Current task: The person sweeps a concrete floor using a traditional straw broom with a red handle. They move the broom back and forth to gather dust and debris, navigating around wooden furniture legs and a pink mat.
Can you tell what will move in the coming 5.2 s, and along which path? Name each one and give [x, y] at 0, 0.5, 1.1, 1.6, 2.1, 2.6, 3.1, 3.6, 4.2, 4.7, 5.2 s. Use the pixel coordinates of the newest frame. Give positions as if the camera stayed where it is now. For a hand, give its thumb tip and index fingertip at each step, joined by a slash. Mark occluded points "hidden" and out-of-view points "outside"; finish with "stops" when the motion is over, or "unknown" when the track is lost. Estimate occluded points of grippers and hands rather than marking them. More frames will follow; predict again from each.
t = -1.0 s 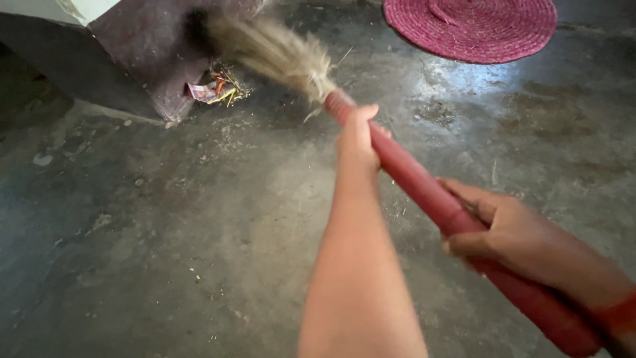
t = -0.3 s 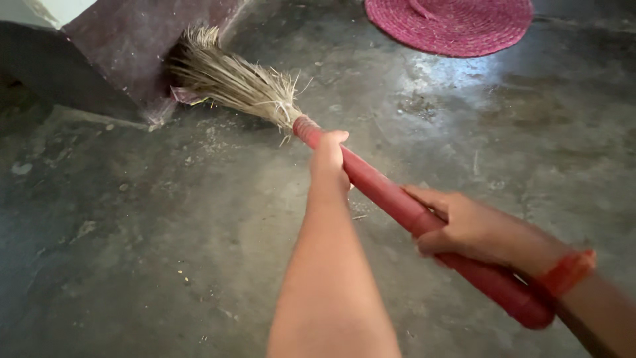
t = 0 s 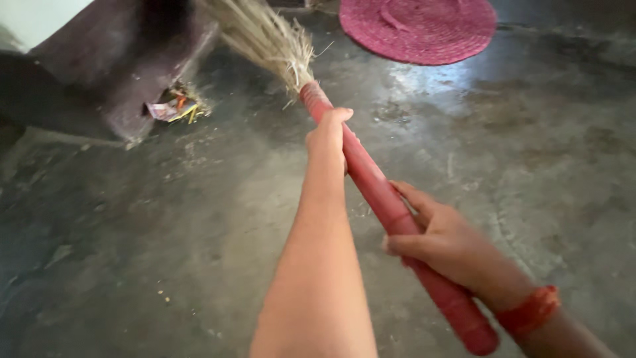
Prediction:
straw broom with red handle: [343, 139] [417, 141] [560, 152] outside outside outside outside outside outside [602, 185] [513, 170]
left hand: [346, 113]/[345, 130] [425, 135]/[403, 150] [531, 160]/[516, 197] outside outside/[632, 287] outside outside/[629, 287] outside outside [524, 271]/[490, 267] [448, 183]/[435, 194]
right hand: [386, 247]/[383, 187] [430, 232]/[430, 183] [546, 213]/[561, 181] outside outside outside outside outside outside [533, 207]/[561, 206] [492, 213]/[496, 206]

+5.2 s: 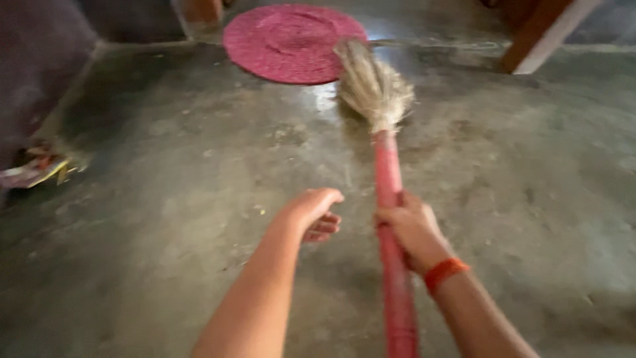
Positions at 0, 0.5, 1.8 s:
straw broom with red handle: [388, 174] [345, 195] [283, 205]
left hand: [341, 198]/[337, 210] [317, 192]/[316, 208] [269, 174]/[272, 182]
right hand: [380, 217]/[386, 209] [335, 252]/[345, 234] [308, 269]/[306, 217]

